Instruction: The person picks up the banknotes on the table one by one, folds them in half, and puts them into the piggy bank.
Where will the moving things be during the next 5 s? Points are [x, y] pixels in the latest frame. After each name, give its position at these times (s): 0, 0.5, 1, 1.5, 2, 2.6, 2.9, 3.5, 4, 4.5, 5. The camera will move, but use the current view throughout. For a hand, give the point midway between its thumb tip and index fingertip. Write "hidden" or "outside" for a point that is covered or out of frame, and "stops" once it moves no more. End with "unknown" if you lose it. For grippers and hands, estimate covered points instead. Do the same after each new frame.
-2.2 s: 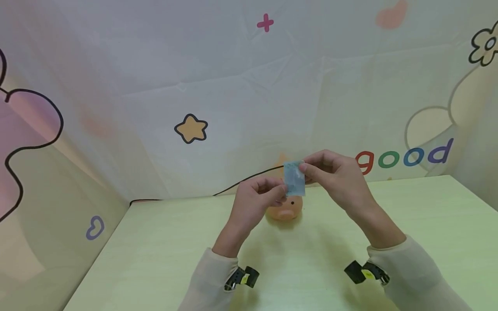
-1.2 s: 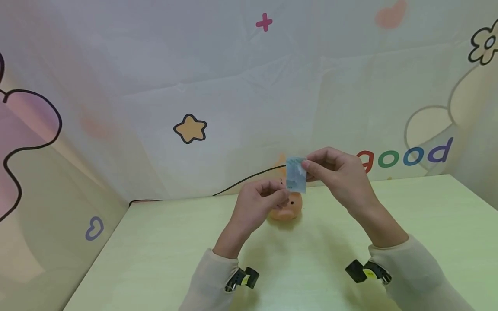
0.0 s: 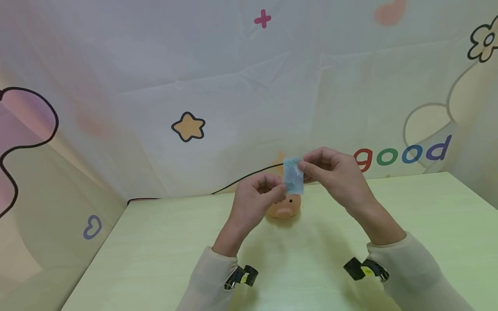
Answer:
light blue banknote: [293, 176] [291, 179] [290, 179] [294, 178] [290, 180] [288, 184] [286, 189] [287, 191] [290, 187] stops
left hand: [286, 186] [285, 182] [285, 179] [290, 180] [289, 183] [285, 179] [280, 176] [281, 178] [285, 180] stops
right hand: [299, 165] [296, 167] [296, 167] [294, 167] [293, 165] [289, 171] [287, 176] [286, 178] [289, 174] [290, 172] [291, 170]

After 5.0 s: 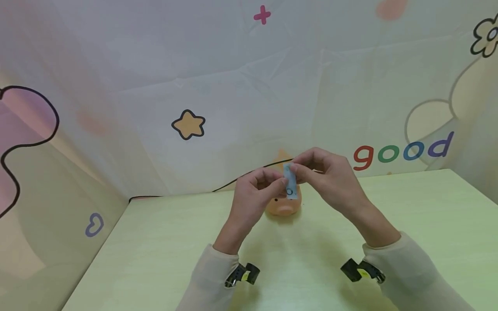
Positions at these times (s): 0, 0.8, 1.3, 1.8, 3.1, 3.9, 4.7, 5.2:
light blue banknote: [290, 181] [294, 179] [294, 176] [296, 175] [300, 173] [302, 161] [288, 163] [284, 165]
left hand: [287, 180] [290, 184] [292, 184] [295, 189] [297, 188] [270, 176] [276, 182] [276, 182]
right hand: [291, 168] [294, 164] [295, 161] [297, 161] [303, 157] [307, 150] [293, 153] [289, 156]

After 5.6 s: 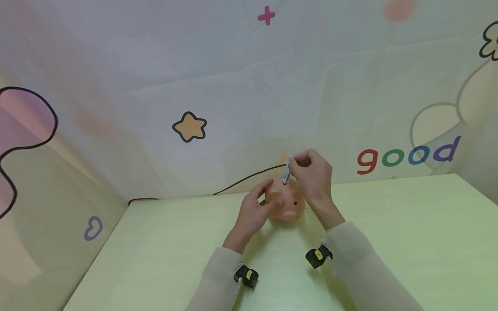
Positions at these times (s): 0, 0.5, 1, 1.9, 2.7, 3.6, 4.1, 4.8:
right hand: [292, 160] [290, 160] [294, 161] [285, 162] [287, 162] [287, 164] [287, 166] [286, 170]

